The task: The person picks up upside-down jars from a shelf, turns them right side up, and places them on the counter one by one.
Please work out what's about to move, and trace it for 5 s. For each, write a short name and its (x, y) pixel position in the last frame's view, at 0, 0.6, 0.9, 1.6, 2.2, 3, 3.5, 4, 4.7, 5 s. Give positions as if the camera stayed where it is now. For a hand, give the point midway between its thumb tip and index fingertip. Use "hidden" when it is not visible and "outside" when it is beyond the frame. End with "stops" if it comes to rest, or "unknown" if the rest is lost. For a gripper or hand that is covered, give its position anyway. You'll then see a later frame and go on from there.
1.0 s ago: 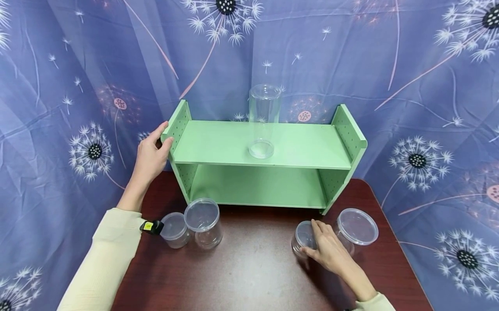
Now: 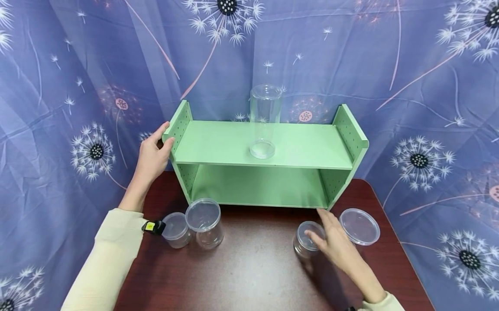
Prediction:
tall narrow clear plastic jar with lid: (264, 122) (264, 122) (264, 122) (264, 122) (264, 122) (263, 121) (268, 124) (288, 124) (334, 135) (348, 144)
right hand: (315, 220) (329, 172) (326, 149) (295, 128) (273, 110) (264, 106) (268, 105) (289, 106) (335, 122) (350, 130)

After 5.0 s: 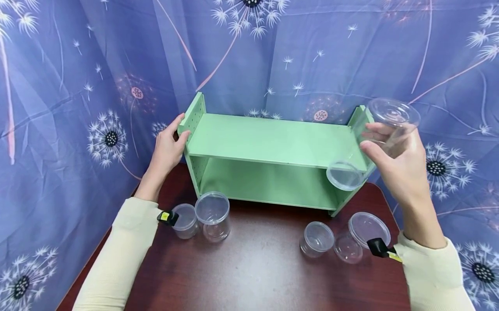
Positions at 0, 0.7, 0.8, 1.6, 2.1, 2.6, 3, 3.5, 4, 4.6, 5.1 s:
tall narrow clear plastic jar with lid: (370, 146) (376, 172) (374, 176) (348, 201) (330, 210) (322, 213) (317, 215) (312, 217) (310, 218) (308, 218) (303, 219)
left hand: (189, 121) (189, 121) (189, 121) (189, 120) (188, 119) (178, 132) (186, 154) (219, 177) (249, 198) (272, 224) (276, 233)
right hand: (374, 132) (379, 159) (377, 163) (358, 190) (339, 199) (330, 202) (326, 203) (321, 205) (320, 207) stops

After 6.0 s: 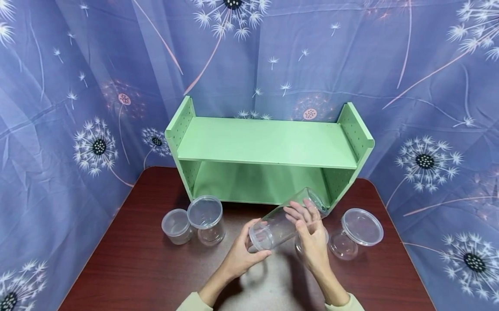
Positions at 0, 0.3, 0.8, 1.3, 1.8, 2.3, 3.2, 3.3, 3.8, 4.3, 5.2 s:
tall narrow clear plastic jar with lid: (287, 220) (281, 217) (275, 213) (269, 211) (261, 211) (255, 210) (248, 193) (249, 193) (250, 202) (257, 214) (260, 226)
left hand: (268, 235) (261, 231) (249, 224) (242, 219) (235, 216) (231, 211) (232, 184) (234, 184) (246, 191) (258, 204) (264, 217)
right hand: (303, 208) (309, 205) (335, 191) (365, 173) (379, 147) (370, 136) stops

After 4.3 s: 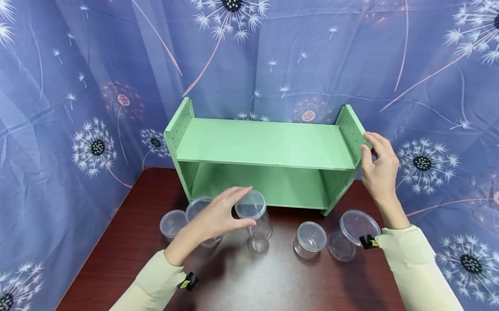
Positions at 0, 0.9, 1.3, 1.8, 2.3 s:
tall narrow clear plastic jar with lid: (255, 215) (258, 228) stops
left hand: (256, 205) (263, 218) (264, 218) (267, 219) (269, 217)

